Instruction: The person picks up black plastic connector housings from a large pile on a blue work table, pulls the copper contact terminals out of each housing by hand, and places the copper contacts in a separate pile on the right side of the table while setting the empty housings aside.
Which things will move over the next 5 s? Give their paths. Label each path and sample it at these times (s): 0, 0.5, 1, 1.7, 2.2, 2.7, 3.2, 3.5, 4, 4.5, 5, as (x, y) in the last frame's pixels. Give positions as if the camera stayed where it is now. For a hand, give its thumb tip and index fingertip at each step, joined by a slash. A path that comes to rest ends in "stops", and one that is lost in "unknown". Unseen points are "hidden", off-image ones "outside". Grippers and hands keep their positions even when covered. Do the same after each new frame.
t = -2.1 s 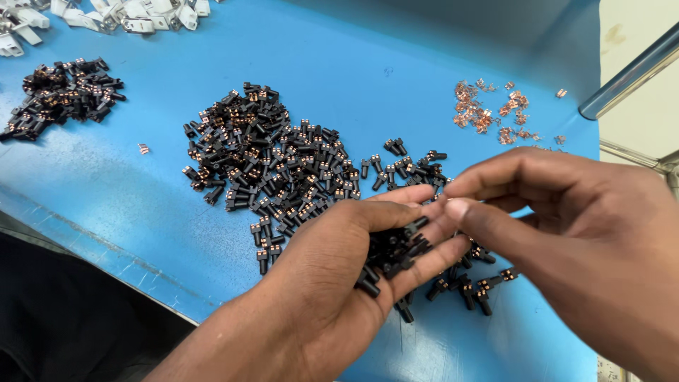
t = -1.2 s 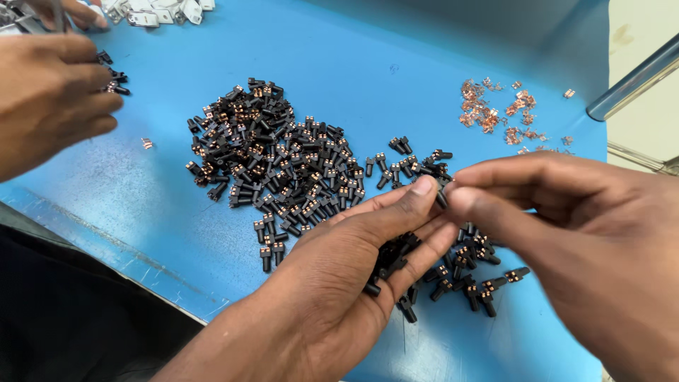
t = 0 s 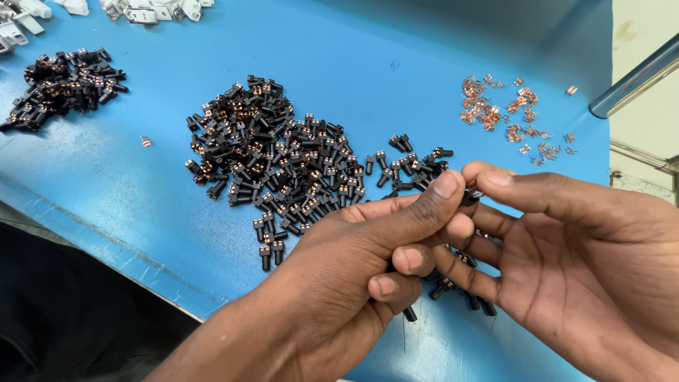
handful of black connector housings: (390, 267) (389, 266) (382, 239) (389, 238) (384, 254) (388, 241) (392, 247) (392, 250) (347, 223) (388, 229) (391, 236)
black connector housing: (469, 196) (438, 216) (493, 199) (493, 199) (493, 199) (493, 199) (493, 199) (493, 199) (493, 199) (493, 199) hidden
black connector housing: hidden hidden hidden hidden hidden (426, 190) (441, 190) (442, 194) (507, 191) hidden hidden
black connector housing: hidden hidden hidden hidden hidden hidden hidden hidden hidden (398, 176) (414, 181)
small copper contact: hidden hidden (538, 162) (551, 169) (518, 171) (496, 174) (455, 183) (449, 191) hidden hidden hidden
small copper contact: hidden hidden hidden hidden hidden hidden hidden hidden hidden (519, 143) (488, 175)
left hand: (440, 173)/(466, 205) (428, 189)/(434, 234) (388, 192)/(417, 191) (396, 196)/(417, 192) (411, 158)/(438, 209) (407, 177)/(435, 202) (424, 166)/(436, 206) (424, 173)/(435, 212) (344, 191)/(368, 194) (386, 180)/(419, 183) (399, 175)/(434, 175)
right hand: (504, 176)/(468, 199) (457, 205)/(452, 191) (537, 165)/(550, 174) (555, 172)/(561, 180) (527, 176)/(524, 183) (500, 189)/(503, 178) (469, 201)/(467, 188) (456, 211)/(457, 186) (524, 200)/(528, 201) (523, 149)/(528, 151) (513, 176)/(497, 183)

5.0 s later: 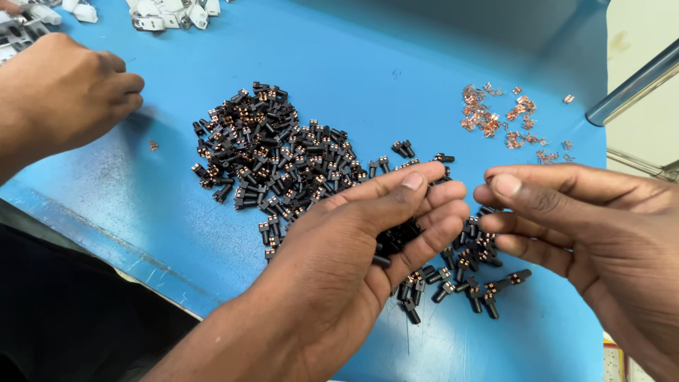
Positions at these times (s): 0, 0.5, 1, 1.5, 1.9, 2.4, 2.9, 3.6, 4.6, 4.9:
handful of black connector housings: (395, 240) (400, 252) (392, 256) (382, 251) (363, 229) (380, 233) (384, 237) (362, 258) (390, 242) (391, 240)
black connector housing: (423, 185) (450, 192) (453, 197) (438, 197) (511, 201) (504, 209) (504, 209) (504, 209) hidden hidden
black connector housing: hidden hidden hidden hidden hidden hidden hidden (406, 212) (439, 179) (443, 181)
small copper contact: (489, 180) (475, 186) (463, 198) hidden hidden hidden hidden hidden hidden hidden
small copper contact: hidden hidden hidden hidden hidden (513, 178) (513, 178) hidden (450, 188) (454, 190)
left hand: (404, 180)/(437, 180) (433, 170)/(444, 212) (439, 183)/(444, 227) (424, 181)/(426, 227) (365, 189)/(374, 194) (392, 181)/(423, 193) (407, 192)/(423, 203) (388, 204)/(404, 212) (417, 165)/(437, 201) (421, 160)/(444, 195)
right hand: (514, 182)/(498, 189) (507, 184)/(498, 183) (495, 196)/(484, 190) (453, 208)/(446, 187) (528, 192)/(533, 198) (569, 186)/(568, 179) (566, 180)/(579, 164) (527, 188)/(537, 170) (486, 183)/(469, 178) (485, 178)/(470, 177)

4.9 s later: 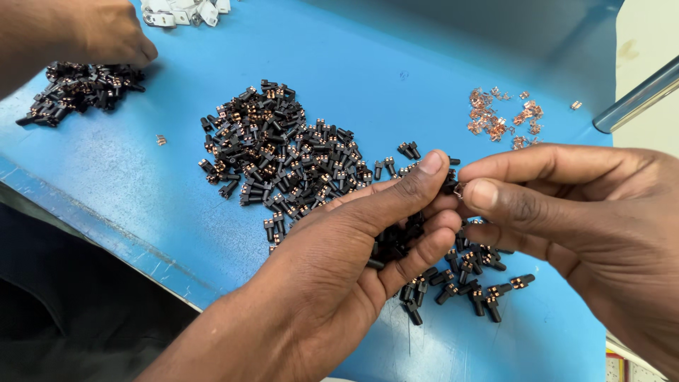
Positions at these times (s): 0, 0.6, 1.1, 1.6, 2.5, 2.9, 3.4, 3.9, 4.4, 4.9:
handful of black connector housings: (396, 240) (390, 247) (374, 238) (376, 234) (391, 245) (396, 263) (376, 249) (378, 247) (392, 242) (373, 252)
black connector housing: (449, 183) (445, 196) hidden hidden hidden hidden hidden hidden hidden hidden
black connector housing: hidden hidden hidden (411, 192) (454, 177) (449, 215) (490, 192) hidden hidden hidden
small copper contact: hidden hidden hidden (496, 167) (456, 175) hidden hidden hidden hidden hidden
left hand: (427, 162)/(450, 197) (426, 172)/(442, 214) (369, 188)/(401, 207) (390, 176)/(407, 196) (428, 177)/(454, 188) (436, 193)/(460, 217) (389, 194)/(423, 211) (398, 198)/(422, 210) (408, 198)/(427, 208) (389, 205)/(410, 223)
right hand: (491, 182)/(475, 180) (462, 179)/(448, 178) (481, 186)/(490, 180) (502, 176)/(504, 160) (476, 186)/(474, 163) (476, 206)/(468, 190) (492, 198)/(499, 179) (479, 196)/(488, 179) (556, 165)/(571, 173) (538, 188)/(540, 179)

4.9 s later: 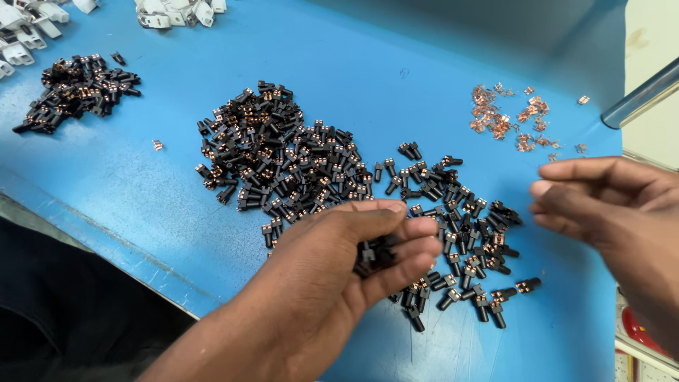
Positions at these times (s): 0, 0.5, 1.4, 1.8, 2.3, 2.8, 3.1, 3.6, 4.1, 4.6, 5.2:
handful of black connector housings: (373, 256) (373, 258) (372, 264) (372, 263) (373, 262) (373, 241) (374, 231) (384, 248) (393, 267) (379, 267) (379, 251)
black connector housing: hidden hidden (447, 200) (460, 215) (460, 207) (482, 190) hidden hidden hidden hidden hidden
black connector housing: hidden hidden hidden hidden hidden hidden hidden hidden (485, 220) (461, 223) (521, 195)
small copper contact: hidden hidden (496, 183) (471, 207) (458, 198) hidden hidden hidden hidden hidden hidden
small copper contact: hidden hidden hidden hidden hidden hidden hidden (551, 150) (492, 207) (516, 194) (528, 188)
left hand: (389, 209)/(412, 226) (361, 210)/(339, 205) (424, 194)/(463, 198) (443, 225)/(462, 232) (438, 215)/(453, 228) (435, 191)/(448, 206) (369, 193)/(394, 188) (417, 181)/(438, 183) (459, 203)/(476, 203) (440, 213)/(442, 220) (393, 214)/(416, 197)
right hand: (543, 187)/(546, 178) (514, 204)/(517, 191) (518, 195)/(516, 158) (498, 224)/(493, 182) (481, 225)/(476, 194) (513, 182)/(501, 189) (526, 168)/(528, 169) (564, 157)/(561, 160) (533, 180)/(498, 195) (486, 227)/(468, 206) (540, 202)/(545, 201)

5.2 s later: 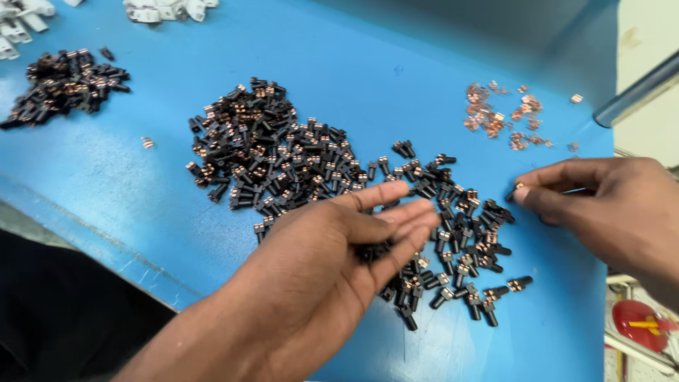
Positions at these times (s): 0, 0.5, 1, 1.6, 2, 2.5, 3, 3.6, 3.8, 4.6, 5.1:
handful of black connector housings: (371, 249) (373, 262) (363, 259) (367, 265) (382, 265) (397, 274) (386, 254) (398, 273) (399, 292) outside outside
black connector housing: (512, 194) (488, 192) (488, 192) (488, 192) (488, 192) (488, 192) (488, 192) hidden hidden hidden hidden
black connector housing: hidden hidden hidden hidden hidden hidden (419, 230) hidden hidden (575, 320) outside
small copper contact: (519, 187) (484, 189) (484, 189) (484, 189) (484, 189) hidden hidden hidden hidden hidden hidden
small copper contact: hidden (566, 169) (566, 180) (535, 208) (520, 219) (475, 213) (499, 203) (450, 221) (449, 240) (566, 255) (637, 373)
left hand: (385, 212)/(408, 196) (391, 224)/(410, 208) (384, 191)/(405, 223) (395, 203)/(418, 221) (422, 206)/(444, 219) (449, 210)/(477, 231) (406, 213)/(423, 207) (431, 232)/(447, 206) (431, 247)/(448, 219) (535, 323)/(535, 306) outside
right hand: (532, 200)/(536, 199) (568, 177)/(574, 170) (570, 185)/(577, 184) (542, 214)/(545, 211) (532, 221)/(540, 222) (496, 225)/(494, 208) (513, 213)/(517, 199) (468, 239)/(460, 213) (459, 256)/(463, 230) (624, 268)/(581, 254) (664, 349)/(615, 363)

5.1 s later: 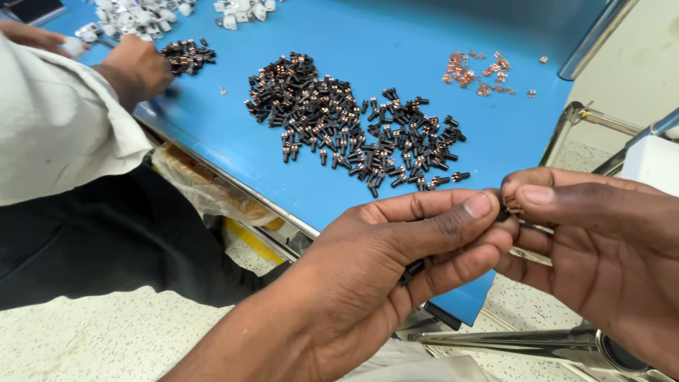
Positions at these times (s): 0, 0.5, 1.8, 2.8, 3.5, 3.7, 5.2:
handful of black connector housings: (412, 271) (359, 254) (391, 225) (318, 194) (319, 206) (322, 202) (360, 172)
black connector housing: (502, 212) (462, 218) hidden (367, 139) (383, 181) (402, 187) hidden
small copper contact: (513, 207) (471, 213) hidden (418, 148) (416, 196) (418, 198) hidden
left hand: (470, 201)/(490, 212) (425, 203)/(442, 214) (409, 181)/(433, 185) (349, 135)/(370, 150) (369, 166)/(380, 186) (371, 164)/(382, 182) (359, 117)/(386, 132)
right hand: (526, 184)/(503, 205) (504, 205)/(480, 212) (445, 203)/(443, 196) (426, 153)/(430, 154) (436, 197)/(438, 183) (430, 197)/(435, 185) (405, 182)/(399, 161)

